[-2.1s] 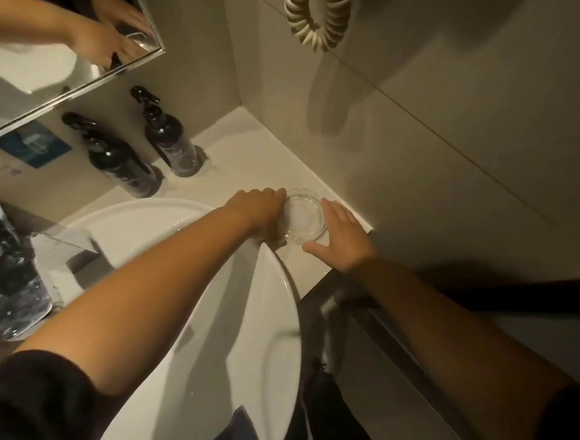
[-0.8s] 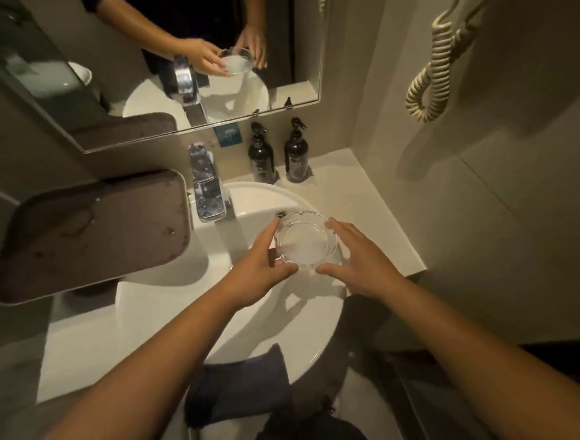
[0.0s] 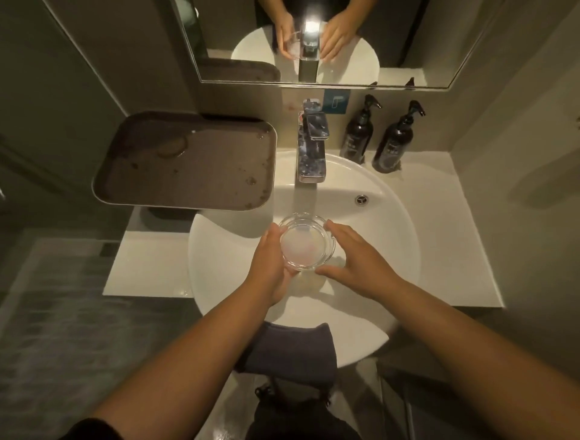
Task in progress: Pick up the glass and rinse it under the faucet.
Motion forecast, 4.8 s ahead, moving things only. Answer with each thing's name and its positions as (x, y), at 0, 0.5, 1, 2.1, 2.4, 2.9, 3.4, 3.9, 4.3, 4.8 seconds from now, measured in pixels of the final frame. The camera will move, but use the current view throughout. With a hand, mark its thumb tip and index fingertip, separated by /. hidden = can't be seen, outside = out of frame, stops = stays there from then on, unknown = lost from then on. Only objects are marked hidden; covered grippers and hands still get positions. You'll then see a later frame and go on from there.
clear round glass dish: (305, 242) (301, 222) (306, 218) (301, 242) (306, 224) (307, 223) (304, 224) (306, 213) (312, 212) (319, 226)
chrome faucet lever: (316, 123) (306, 136) (308, 113) (316, 108) stops
left hand: (277, 226)/(292, 225) (267, 203)/(283, 205) (278, 199)/(297, 203) (287, 222)/(285, 226) (292, 232)/(299, 223) (287, 222)/(298, 213) (291, 207)/(298, 221) (304, 201)/(317, 206) (301, 197)/(309, 204) (309, 197)/(315, 210)
right hand: (313, 270)/(321, 219) (299, 154)/(296, 117) (293, 111)/(290, 107) (315, 242)/(301, 238) (328, 218)/(316, 212) (318, 207)/(314, 194) (295, 233)/(311, 230) (308, 220)/(321, 218) (323, 187)/(315, 196) (304, 202)/(307, 212)

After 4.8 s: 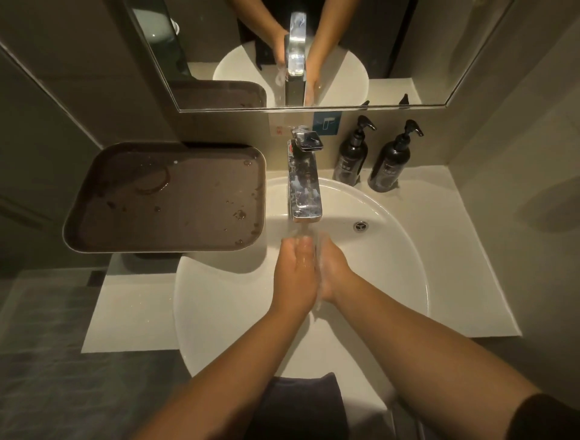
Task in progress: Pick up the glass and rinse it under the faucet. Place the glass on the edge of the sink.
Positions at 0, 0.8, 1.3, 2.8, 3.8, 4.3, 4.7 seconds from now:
clear round glass dish: (318, 265) (316, 249) (297, 261) (273, 312) (117, 319) (126, 317) (118, 322)
chrome faucet lever: (307, 140) (307, 140) (303, 144) (305, 152) stops
left hand: (304, 236)/(312, 248) (290, 225)/(314, 237) (271, 230)/(284, 247) (237, 305)/(255, 303) (88, 314)/(91, 322) (94, 313)/(98, 319) (88, 320)/(79, 313)
right hand: (299, 236)/(303, 247) (321, 219)/(316, 233) (337, 167)/(298, 134) (294, 286)/(283, 276) (151, 309)/(151, 306) (154, 310)/(155, 300) (133, 290)/(145, 287)

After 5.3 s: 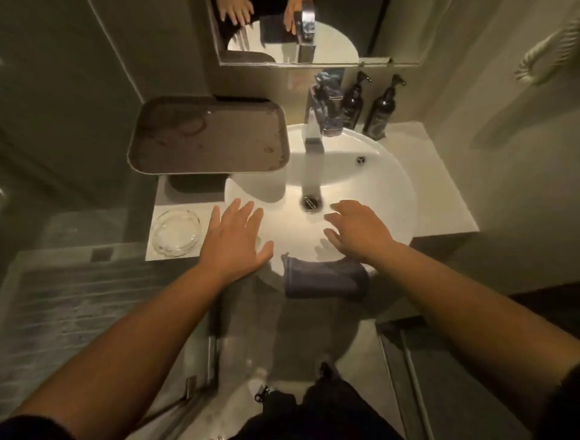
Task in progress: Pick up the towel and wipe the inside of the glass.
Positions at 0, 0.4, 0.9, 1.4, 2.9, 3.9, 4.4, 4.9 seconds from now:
dark blue towel: (324, 278) (324, 278) (306, 279) (315, 273) (215, 204) (184, 234) (184, 235) (173, 229)
left hand: (275, 241)/(261, 207) (318, 271)/(306, 240) (310, 287)/(309, 272) (303, 282)/(308, 268) (153, 252)/(150, 248) (171, 248)/(146, 220) (177, 249)/(151, 220) (179, 247)/(154, 223)
right hand: (326, 229)/(328, 216) (343, 259)/(339, 239) (320, 296)/(317, 276) (342, 283)/(340, 282) (191, 192)/(174, 186) (186, 233)/(169, 234) (186, 231)/(178, 228) (166, 229)/(170, 227)

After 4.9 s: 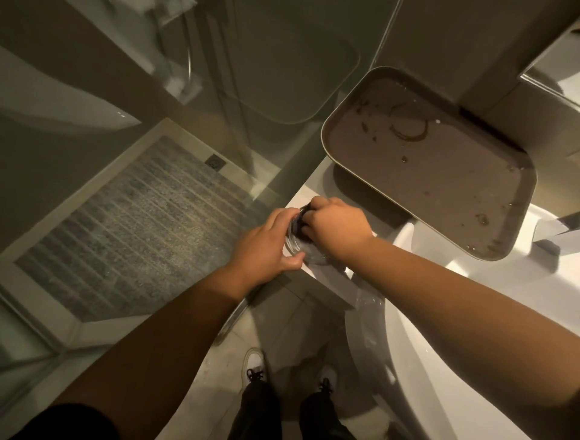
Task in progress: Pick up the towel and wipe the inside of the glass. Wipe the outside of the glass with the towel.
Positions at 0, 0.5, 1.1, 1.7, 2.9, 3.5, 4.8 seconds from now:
clear round glass dish: (304, 239) (307, 233) (309, 231) (312, 226) (311, 231) (311, 232) (377, 263)
dark blue towel: (304, 220) (310, 238) (317, 238) (321, 226) (310, 215) (347, 247) (446, 278)
left hand: (303, 255)/(298, 212) (301, 255)/(295, 214) (301, 254)/(292, 214) (303, 252)/(291, 213) (304, 254)/(294, 214) (305, 253)/(293, 214) (354, 207)/(359, 227)
right hand: (303, 225)/(306, 222) (312, 249)/(306, 240) (333, 255)/(318, 240) (332, 240)/(322, 215) (317, 216)/(320, 217) (338, 218)/(336, 234) (446, 213)/(423, 227)

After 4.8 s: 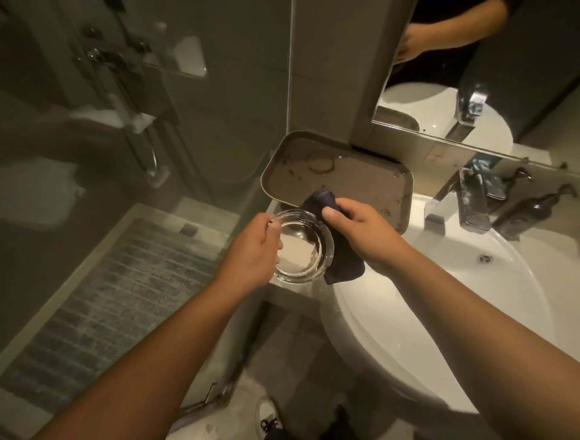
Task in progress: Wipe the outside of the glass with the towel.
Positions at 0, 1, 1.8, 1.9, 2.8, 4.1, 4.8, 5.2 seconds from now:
clear round glass dish: (299, 247) (383, 234) (444, 224) (438, 214) (449, 209) (455, 199) (478, 211) (452, 186)
dark blue towel: (337, 243) (408, 242) (474, 226) (467, 223) (482, 220) (488, 212) (508, 200) (487, 202)
left hand: (277, 219)/(284, 230) (367, 199)/(368, 209) (428, 173)/(427, 202) (420, 165)/(424, 195) (427, 158)/(436, 189) (426, 161)/(436, 183) (466, 143)/(458, 182) (416, 151)/(432, 175)
right hand: (323, 208)/(318, 219) (427, 202)/(417, 179) (478, 173)/(467, 147) (490, 175)/(484, 148) (508, 173)/(500, 144) (528, 178)/(533, 149) (517, 146)/(495, 122) (525, 168)/(531, 134)

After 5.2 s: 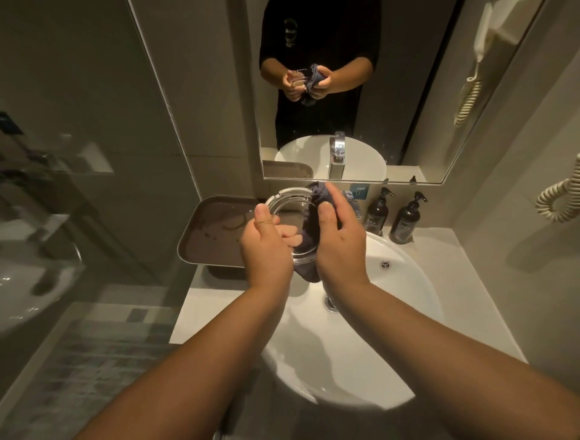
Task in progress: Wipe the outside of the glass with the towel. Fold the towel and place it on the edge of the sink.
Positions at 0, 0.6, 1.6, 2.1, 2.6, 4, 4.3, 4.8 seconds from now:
clear round glass dish: (294, 224) (308, 225) (274, 276) (202, 319) (187, 310) (191, 318) stops
dark blue towel: (312, 231) (320, 216) (312, 295) (257, 309) (229, 310) (219, 296) (231, 315) (301, 343)
left hand: (256, 206)/(280, 219) (279, 185)/(293, 210) (241, 252)/(260, 268) (180, 301)/(197, 311) (178, 309)/(186, 313) (179, 314)/(168, 313) (196, 296)/(191, 277) (268, 314)/(275, 312)
right hand: (323, 203)/(321, 180) (313, 181)/(299, 165) (295, 256)/(292, 252) (229, 281)/(232, 278) (211, 295)/(212, 288) (210, 289)/(213, 279) (213, 300)/(209, 302) (327, 349)/(329, 346)

